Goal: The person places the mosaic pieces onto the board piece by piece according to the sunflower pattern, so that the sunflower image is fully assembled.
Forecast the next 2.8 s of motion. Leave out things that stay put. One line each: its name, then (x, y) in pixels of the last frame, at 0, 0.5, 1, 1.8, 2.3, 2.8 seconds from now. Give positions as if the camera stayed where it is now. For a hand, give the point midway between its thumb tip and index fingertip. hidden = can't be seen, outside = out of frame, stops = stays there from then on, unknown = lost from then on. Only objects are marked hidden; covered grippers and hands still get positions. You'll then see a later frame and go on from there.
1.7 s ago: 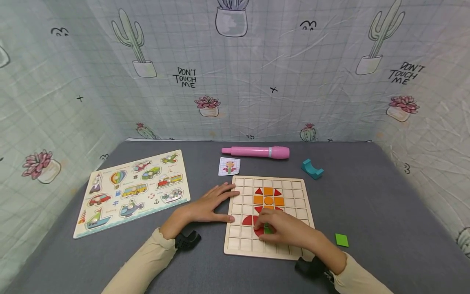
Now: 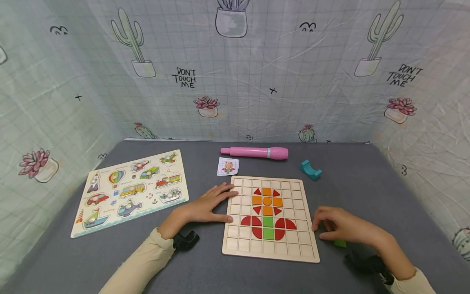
green square mosaic tile: (340, 243) (339, 240) (337, 236) (316, 227) (290, 234) (273, 246)
right hand: (314, 236) (325, 243) (328, 238) (309, 233) (282, 243) (267, 254)

